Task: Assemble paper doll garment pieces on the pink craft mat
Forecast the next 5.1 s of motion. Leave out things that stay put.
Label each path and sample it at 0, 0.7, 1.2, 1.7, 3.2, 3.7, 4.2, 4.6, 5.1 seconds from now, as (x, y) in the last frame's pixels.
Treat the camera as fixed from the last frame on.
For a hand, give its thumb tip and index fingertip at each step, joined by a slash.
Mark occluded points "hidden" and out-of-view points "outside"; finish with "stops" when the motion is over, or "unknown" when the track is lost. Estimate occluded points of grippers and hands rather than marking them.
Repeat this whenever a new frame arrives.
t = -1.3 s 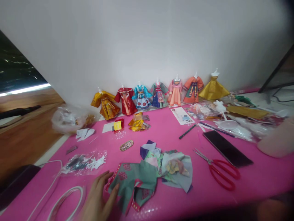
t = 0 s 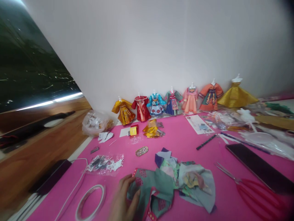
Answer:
teal doll top with pink trim: (152, 190) (155, 189) (151, 183) (168, 192) stops
purple and mint floral skirt fabric: (186, 178) (186, 178) (184, 176) (186, 178) (199, 174) (200, 170) (199, 165) (187, 147) (200, 191)
pale pink and white fabric piece: (192, 180) (192, 180) hidden hidden (242, 166) (228, 155) (231, 179) (219, 177) hidden
green and yellow fabric tab: hidden hidden hidden hidden hidden hidden hidden (205, 177) (204, 171)
left hand: (136, 189)/(136, 180) (140, 190)/(139, 180) (160, 203)/(162, 190) (163, 206)/(165, 187) (165, 156)/(165, 158) (196, 161)/(197, 173) (191, 148)/(191, 151) (178, 132)/(178, 133) (198, 178)/(201, 175)

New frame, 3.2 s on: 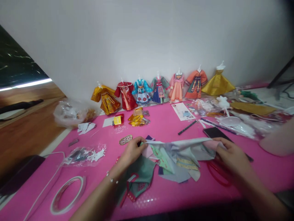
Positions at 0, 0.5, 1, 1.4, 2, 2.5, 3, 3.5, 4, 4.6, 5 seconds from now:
purple and mint floral skirt fabric: (177, 157) (176, 154) (175, 150) (165, 134) (175, 172) (173, 181) (175, 174) (172, 169) (171, 175) (147, 181) (133, 174)
pale pink and white fabric piece: (211, 147) (201, 138) (200, 160) (192, 158) hidden hidden hidden hidden hidden hidden (181, 173)
green and yellow fabric tab: hidden hidden hidden (180, 159) (180, 155) (179, 151) stops
left hand: (147, 144)/(146, 146) (173, 146)/(174, 156) (170, 134)/(169, 137) (157, 120)/(157, 120) (172, 162)/(175, 159) (173, 172)/(170, 177) (169, 169)/(166, 161) (148, 155)/(146, 161) (155, 189)/(153, 188) (141, 154)/(140, 158) (142, 133)/(145, 138)
right hand: (208, 145)/(208, 143) (196, 138)/(197, 133) (187, 162)/(188, 158) (190, 156)/(183, 154) (192, 153)/(182, 148) (180, 159)/(182, 167) (179, 145)/(180, 154) (183, 146)/(187, 152) (183, 163)/(184, 161) (176, 178)/(170, 173) (150, 167)/(141, 158)

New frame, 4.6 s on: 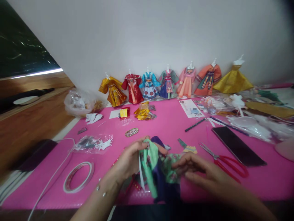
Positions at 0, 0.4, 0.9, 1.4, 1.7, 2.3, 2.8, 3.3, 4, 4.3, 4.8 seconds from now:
purple and mint floral skirt fabric: (157, 172) (146, 163) (139, 160) (148, 153) (151, 153) (149, 139) (174, 125) (168, 123) (173, 121) stops
pink band with red edge: hidden hidden hidden hidden hidden hidden (159, 154) (158, 154) (150, 139) (153, 141) (155, 136)
left hand: (150, 145)/(149, 150) (156, 124)/(158, 130) (128, 114)/(128, 118) (140, 125)/(136, 125) (151, 146)/(150, 141) (146, 111)/(147, 115) (148, 130)/(148, 128) (155, 147)/(155, 147) (148, 136)/(145, 136) (153, 144)/(150, 144) (151, 143)/(144, 144)
right hand: (184, 172)/(177, 167) (158, 159)/(149, 149) (164, 149)/(165, 148) (171, 133)/(172, 134) (171, 133)/(170, 132) (153, 141)/(152, 120) (175, 118)/(171, 114) (169, 128)/(167, 121) (157, 136)/(160, 140) (161, 134)/(162, 139) (167, 127)/(170, 128)

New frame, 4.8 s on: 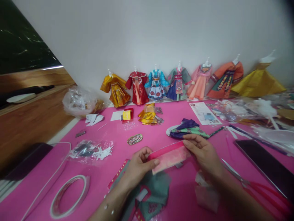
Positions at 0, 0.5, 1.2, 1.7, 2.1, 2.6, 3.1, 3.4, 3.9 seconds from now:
pink band with red edge: (169, 157) (165, 150) (164, 150) (163, 149) (162, 148) (165, 147) (167, 150) stops
left hand: (162, 160)/(151, 159) (152, 149)/(145, 145) (148, 147)/(138, 146) (146, 149)/(146, 150) (146, 148)/(141, 144) (145, 153)/(150, 153) (148, 152)/(155, 148) (153, 155)/(159, 152) (161, 162)/(163, 156)
right hand: (183, 141)/(184, 139) (186, 137)/(189, 139) (185, 144)/(177, 144) (182, 146)/(175, 141) (183, 146)/(177, 140) (184, 145)/(177, 139) (184, 147)/(176, 143) (186, 149)/(179, 145) (185, 149)/(182, 151)

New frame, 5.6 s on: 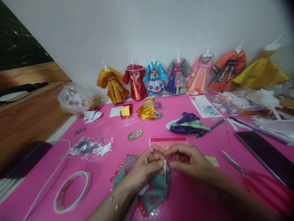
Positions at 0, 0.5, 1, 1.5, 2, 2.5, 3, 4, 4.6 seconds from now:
small gray-green fabric strip: (165, 166) (167, 163) (167, 163) (172, 164) (171, 163) (172, 158) (175, 154) (173, 151) (172, 153)
left hand: (167, 163)/(164, 155) (168, 159)/(170, 163) (174, 166)/(168, 176) (177, 179)/(164, 185) (178, 176)/(164, 183) (174, 170)/(169, 176) (170, 165)/(172, 165) (175, 180)/(181, 169) (178, 183)/(183, 175)
right hand: (169, 164)/(164, 159) (167, 161)/(174, 162) (167, 159)/(172, 162) (171, 151)/(176, 159) (170, 151)/(175, 159) (175, 146)/(179, 153) (174, 145)/(176, 153) (175, 150)/(171, 148) (175, 151)/(172, 150)

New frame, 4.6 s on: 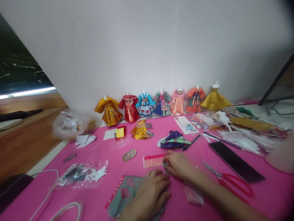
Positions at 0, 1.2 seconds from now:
left hand: (171, 194)/(175, 186) (161, 174)/(162, 172)
right hand: (168, 165)/(165, 165) (170, 156)/(171, 159)

